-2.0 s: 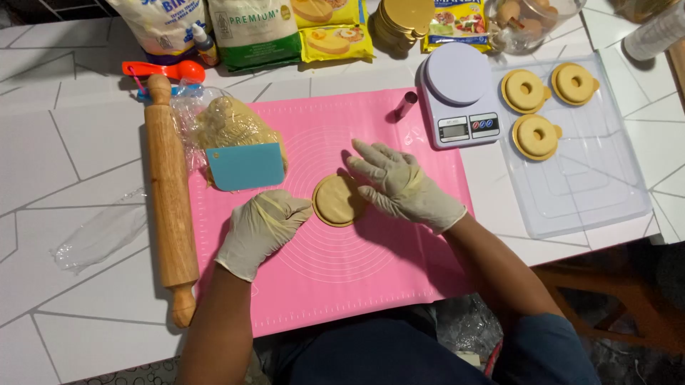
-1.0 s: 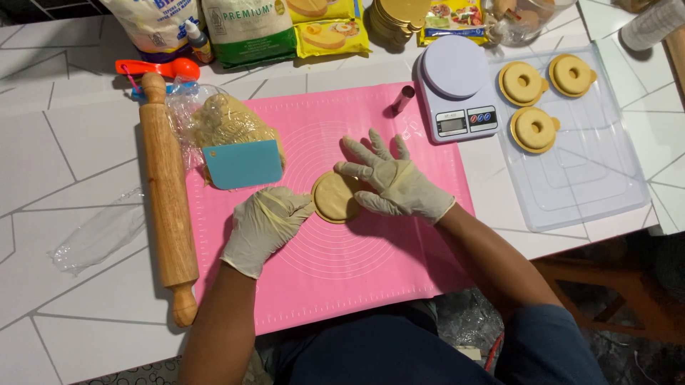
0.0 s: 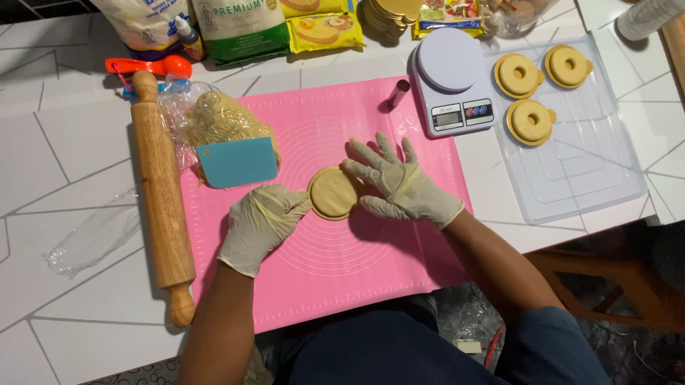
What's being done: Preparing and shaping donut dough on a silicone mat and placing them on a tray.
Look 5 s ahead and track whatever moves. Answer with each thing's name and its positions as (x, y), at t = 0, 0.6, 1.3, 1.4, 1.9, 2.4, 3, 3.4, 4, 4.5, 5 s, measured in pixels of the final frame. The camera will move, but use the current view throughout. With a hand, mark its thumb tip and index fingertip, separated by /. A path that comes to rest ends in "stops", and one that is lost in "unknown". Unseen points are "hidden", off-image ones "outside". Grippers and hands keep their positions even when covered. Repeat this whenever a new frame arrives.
right hand: (358, 204)/(344, 160) (360, 210)/(348, 164) (371, 240)/(357, 190) (373, 236)/(361, 186) (365, 246)/(356, 198) (366, 237)/(362, 186) (354, 249)/(354, 200) (353, 251)/(353, 203) (353, 251)/(353, 203) (351, 213)/(353, 162) (341, 235)/(336, 184)

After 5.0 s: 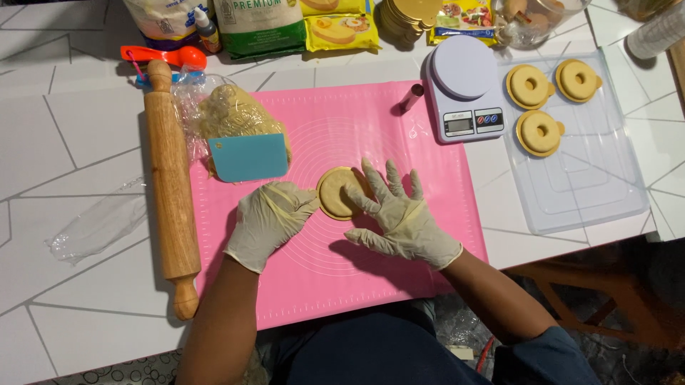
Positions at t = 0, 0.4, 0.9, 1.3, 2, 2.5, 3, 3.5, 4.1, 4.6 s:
right hand: (349, 237)/(346, 186) (346, 236)/(344, 185) (378, 171)/(376, 132) (364, 202)/(358, 164) (361, 217)/(360, 170) (360, 233)/(363, 179) (356, 222)/(360, 169) (360, 232)/(365, 176) (348, 236)/(360, 174) (343, 237)/(348, 177)

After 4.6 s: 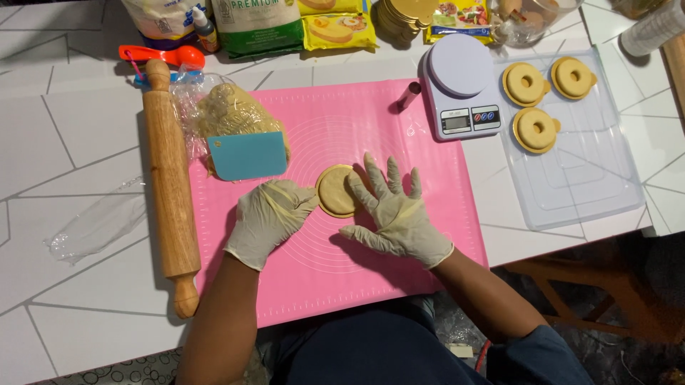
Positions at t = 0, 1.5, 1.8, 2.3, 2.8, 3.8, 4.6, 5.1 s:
small metal tube cutter: (409, 95) (356, 170) (346, 183) (343, 185) stops
right hand: (342, 235)/(347, 175) (361, 177)/(356, 155) (352, 191)/(341, 180) (346, 195)/(333, 182) (346, 195)/(333, 176) (341, 192)/(342, 187) (333, 180)/(331, 178) (337, 184)/(338, 182)

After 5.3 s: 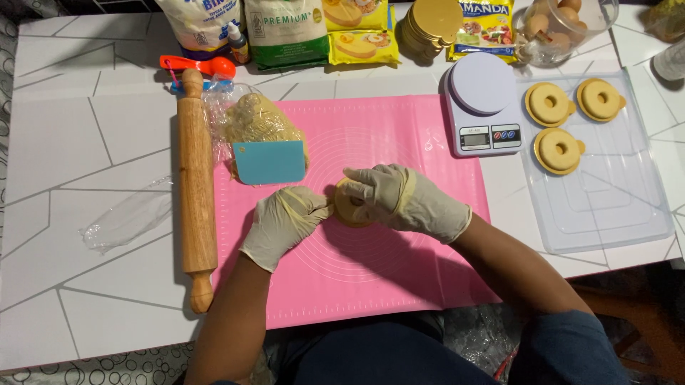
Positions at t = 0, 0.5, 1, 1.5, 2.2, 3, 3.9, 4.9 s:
small metal tube cutter: (356, 198) (357, 198) (356, 197) (363, 173) (357, 197) (357, 197) (358, 198) (337, 199)
left hand: (329, 214)/(323, 210) (332, 213)/(325, 212) (331, 214)/(326, 213) (333, 206)/(326, 204) (334, 207)/(326, 207) (333, 209)/(324, 211) (333, 208)/(324, 213) (335, 210)/(339, 196)
right hand: (352, 217)/(337, 176) (354, 195)/(351, 191) (355, 192)/(352, 192) (364, 176)/(354, 159) (356, 206)/(347, 191) (357, 208)/(357, 192) (352, 207)/(363, 199) (357, 199)/(355, 175)

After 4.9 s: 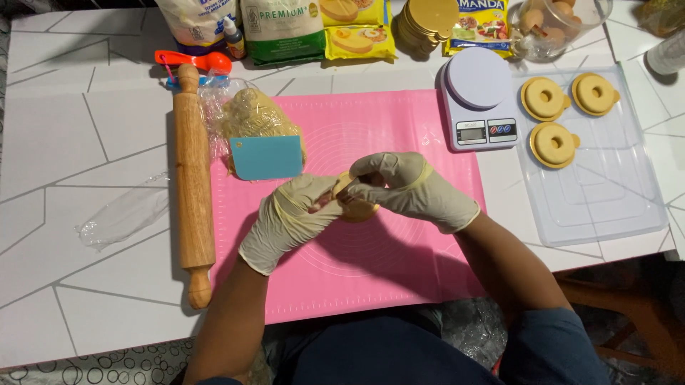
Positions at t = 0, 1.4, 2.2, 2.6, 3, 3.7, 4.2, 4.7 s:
small metal tube cutter: (334, 192) (318, 185) (319, 185) (320, 185) (316, 181) (312, 179) (308, 180) (313, 190)
small dough cutout piece: hidden hidden hidden (355, 186) (362, 156) (360, 121) (307, 142) (279, 160)
left hand: (331, 203)/(336, 189) (326, 199)/(312, 190) (325, 202)/(311, 181) (323, 203)/(310, 180) (322, 199)/(308, 181) (315, 196)/(299, 181) (318, 206)/(293, 182) (288, 164)/(276, 151)
right hand: (354, 192)/(351, 168) (359, 199)/(375, 194) (356, 197)/(375, 193) (364, 188)/(359, 181) (365, 154)/(359, 152) (359, 118)/(363, 121) (309, 144)/(308, 142) (286, 162)/(284, 158)

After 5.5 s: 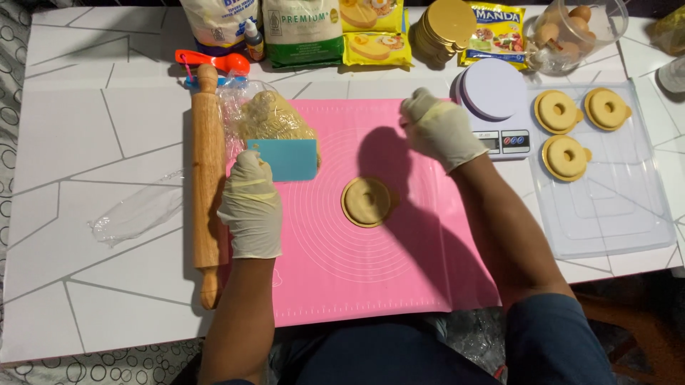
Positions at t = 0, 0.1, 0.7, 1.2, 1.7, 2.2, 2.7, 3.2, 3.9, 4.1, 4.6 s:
small metal tube cutter: (420, 121) (429, 114) (436, 113) (442, 112) stops
blue plastic dough scraper: (285, 159) (285, 159) (285, 159) (286, 160) (316, 115) (302, 132) (289, 148) stops
left hand: (258, 166)/(257, 160) (256, 165)/(258, 165) (255, 167)/(260, 166) (251, 166)/(253, 157) (277, 161)/(281, 156) (280, 164)/(275, 167) (286, 169)/(281, 167) (339, 212)/(332, 206) (340, 208)/(336, 196) (344, 213)/(331, 196) (352, 221)/(335, 207)
right hand: (407, 112)/(408, 112) (432, 118)/(435, 103) (394, 119)/(399, 105) (304, 152)/(307, 148) (339, 116)/(345, 113) (330, 128)/(331, 120) (332, 138)/(329, 120) (402, 210)/(400, 207) (411, 214)/(399, 196) (411, 206)/(401, 190) (399, 189)/(401, 189)

